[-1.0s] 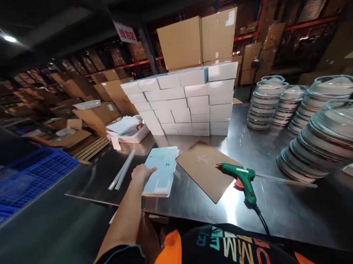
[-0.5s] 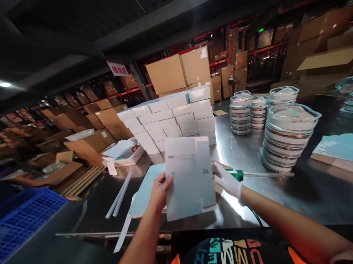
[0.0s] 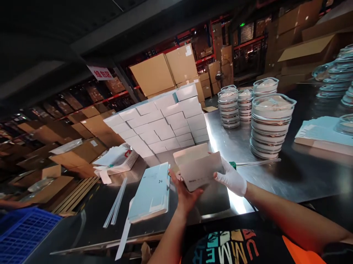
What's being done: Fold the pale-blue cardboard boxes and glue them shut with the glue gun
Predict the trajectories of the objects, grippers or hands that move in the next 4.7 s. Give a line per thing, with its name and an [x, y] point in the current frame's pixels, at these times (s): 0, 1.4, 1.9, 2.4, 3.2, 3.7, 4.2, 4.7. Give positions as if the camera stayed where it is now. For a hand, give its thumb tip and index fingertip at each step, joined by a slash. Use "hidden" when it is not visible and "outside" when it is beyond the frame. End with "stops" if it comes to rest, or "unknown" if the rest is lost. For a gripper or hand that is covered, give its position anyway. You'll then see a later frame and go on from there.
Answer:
pale-blue cardboard box: [199, 169] [196, 180] [196, 180] [199, 186] [198, 182] [200, 172] [202, 166] [211, 184]
green glue gun: [232, 166] hidden hidden [225, 172] [231, 165] [231, 165] [231, 165] hidden
round glass lid with paper insert: [274, 104] [274, 104] [274, 104] [274, 104] [274, 104] [270, 106] [235, 139] [210, 177]
left hand: [200, 187]/[176, 168] [190, 180]/[183, 172] [194, 182]/[186, 173] [182, 179]/[180, 170] [190, 183]/[190, 177] unknown

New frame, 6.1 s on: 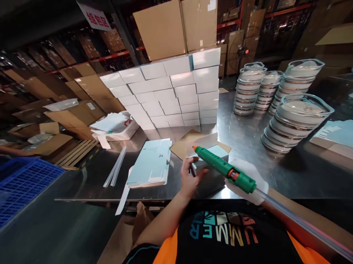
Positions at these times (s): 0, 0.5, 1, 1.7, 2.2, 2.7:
pale-blue cardboard box: [210, 167] [205, 167] [208, 167] [209, 167] [210, 144] [211, 129]
brown cardboard sheet: [186, 146] [186, 146] [186, 146] [186, 146] [200, 155] [212, 165]
left hand: [206, 167]/[198, 159] [200, 166]/[192, 158] [198, 164]/[195, 156] [198, 170]/[202, 163] [196, 161]/[194, 157] [182, 166]/[178, 158]

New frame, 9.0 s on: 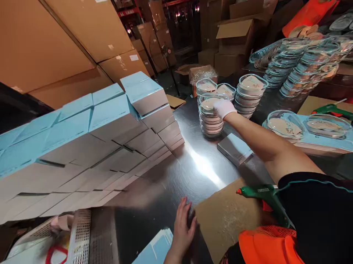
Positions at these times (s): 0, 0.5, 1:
pale-blue cardboard box: [235, 150] [235, 151] [202, 175]
round glass lid with paper insert: [210, 102] [215, 114] [215, 114]
stack of glass lids: [211, 120] [213, 135] [213, 135]
left hand: [191, 215]/[192, 201] [184, 243]/[181, 228] [203, 204]/[196, 187]
right hand: [211, 111]/[213, 107] [227, 134]/[228, 129] [206, 174]/[206, 168]

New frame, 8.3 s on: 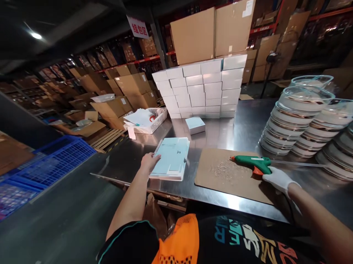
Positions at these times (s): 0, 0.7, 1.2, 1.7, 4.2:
pale-blue cardboard box: [170, 156] [174, 143] [226, 174] [225, 168] [237, 177]
left hand: [159, 156]/[154, 156] [167, 143]/[163, 144] [213, 173]/[211, 156] [216, 173]/[208, 157] [227, 168]/[221, 157]

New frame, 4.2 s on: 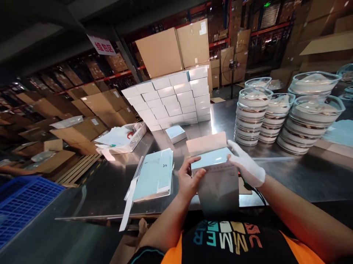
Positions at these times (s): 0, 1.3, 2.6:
pale-blue cardboard box: [215, 175] [188, 141] [203, 175]
round glass lid with paper insert: [255, 95] [253, 98] [200, 168]
left hand: [203, 168]/[198, 159] [177, 152]/[159, 139] [199, 184]/[194, 172]
right hand: [226, 152]/[222, 143] [252, 104]/[255, 97] [212, 170]/[209, 157]

